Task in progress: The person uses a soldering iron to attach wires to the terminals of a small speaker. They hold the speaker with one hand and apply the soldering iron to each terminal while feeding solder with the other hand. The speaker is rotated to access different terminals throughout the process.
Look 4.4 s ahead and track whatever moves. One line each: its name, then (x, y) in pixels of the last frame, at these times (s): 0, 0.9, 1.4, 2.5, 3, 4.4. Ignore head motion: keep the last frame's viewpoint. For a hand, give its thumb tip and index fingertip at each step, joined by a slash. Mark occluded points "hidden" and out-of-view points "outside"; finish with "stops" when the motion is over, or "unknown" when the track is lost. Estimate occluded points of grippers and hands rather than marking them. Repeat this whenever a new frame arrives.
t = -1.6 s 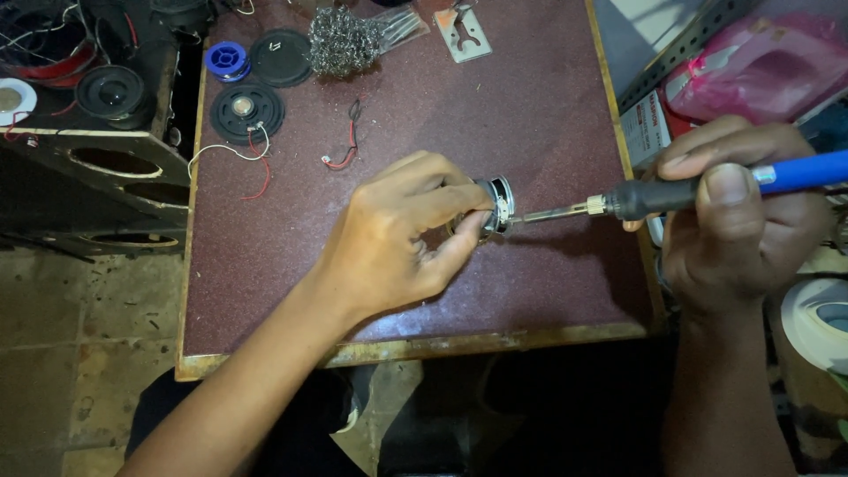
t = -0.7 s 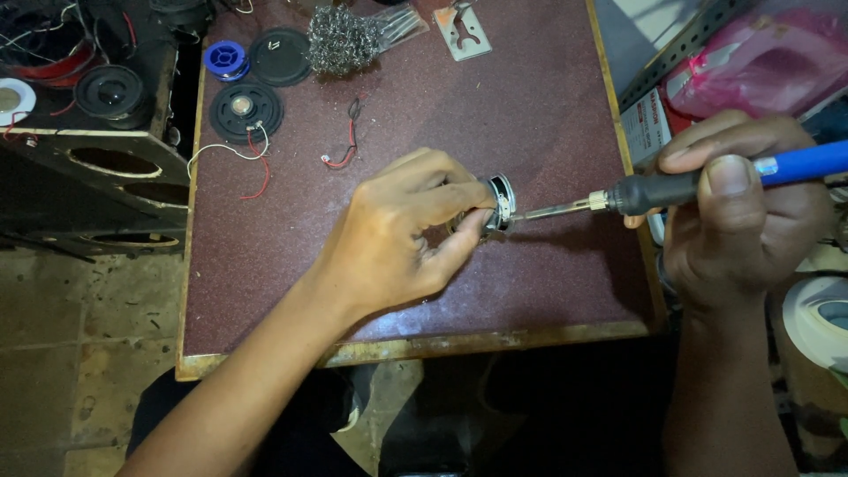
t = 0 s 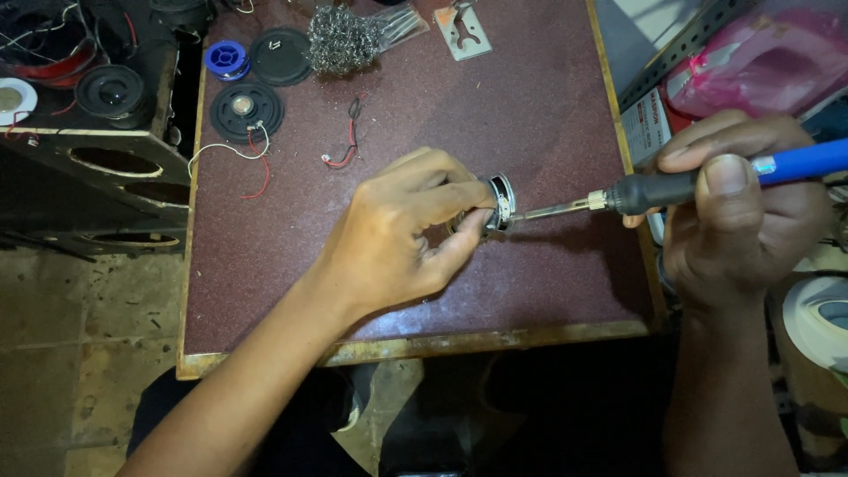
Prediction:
blue-handled soldering iron: (700, 184) (712, 184) (706, 181) (717, 180) (716, 178) (710, 127)
left hand: (484, 208)/(493, 201) (485, 209)/(494, 202) (486, 209)/(493, 204) (486, 213)/(494, 208) (483, 214)/(492, 207) (506, 255)/(498, 160)
right hand: (713, 155)/(676, 163) (741, 158)/(696, 163) (732, 151)/(683, 162) (728, 162)/(688, 167) (730, 157)/(692, 161) (696, 135)/(690, 74)

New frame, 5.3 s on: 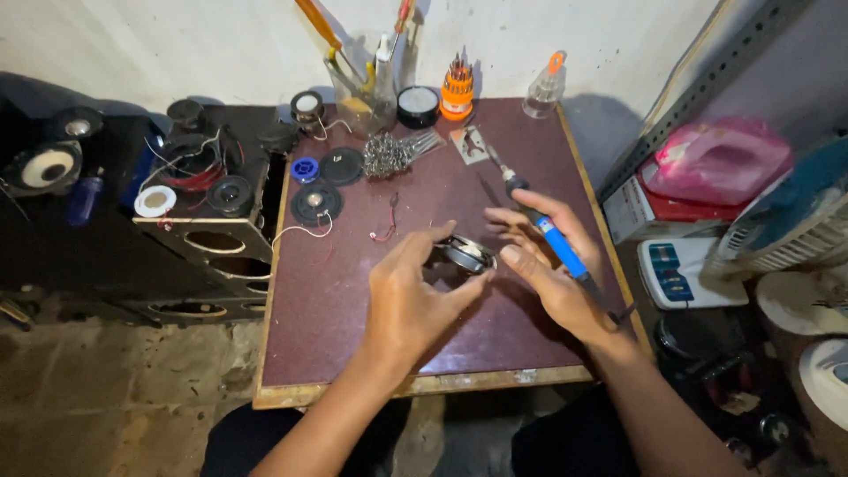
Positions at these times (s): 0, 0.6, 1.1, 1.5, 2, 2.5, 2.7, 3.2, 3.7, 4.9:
blue-handled soldering iron: (539, 219) (543, 232) (537, 232) (538, 233) (548, 230) (543, 235) (541, 235) (549, 231) (564, 228) (597, 227)
left hand: (483, 274)/(455, 224) (485, 285)/(472, 234) (486, 284)/(472, 237) (486, 285)/(472, 237) (489, 283)/(471, 231) (485, 288)/(471, 237) (485, 288)/(470, 238) (488, 288)/(474, 236) (481, 282)/(475, 227) (480, 258)/(454, 227)
right hand: (504, 247)/(516, 190) (501, 261)/(514, 208) (494, 259)/(507, 207) (495, 258)/(509, 207) (504, 252)/(519, 203) (493, 259)/(512, 211) (492, 260)/(511, 210) (503, 246)/(519, 208) (519, 247)/(537, 208) (580, 230)/(576, 197)

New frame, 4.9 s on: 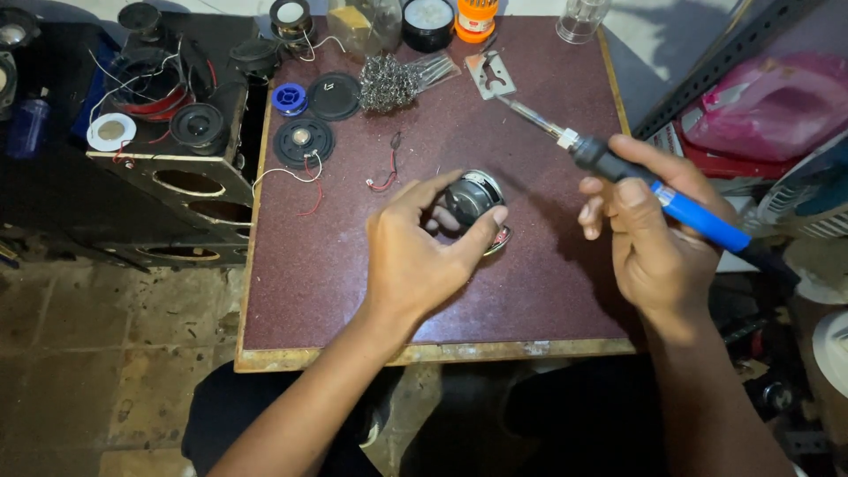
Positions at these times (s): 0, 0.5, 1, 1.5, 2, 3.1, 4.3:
small round speaker with silver rim: (473, 199) (470, 208) (464, 202) (464, 199) (465, 200) (465, 199) (499, 223)
blue-handled soldering iron: (645, 182) (650, 188) (641, 206) (643, 208) (636, 208) (644, 209) (587, 200)
left hand: (497, 215)/(467, 175) (502, 220)/(458, 186) (498, 211)/(454, 181) (498, 212)/(452, 177) (498, 212)/(452, 177) (498, 215)/(450, 177) (518, 244)/(487, 196)
right hand: (624, 185)/(621, 143) (618, 183)/(616, 161) (607, 197)/(608, 183) (604, 206)/(608, 187) (599, 207)/(602, 184) (608, 205)/(611, 184) (531, 216)/(548, 167)

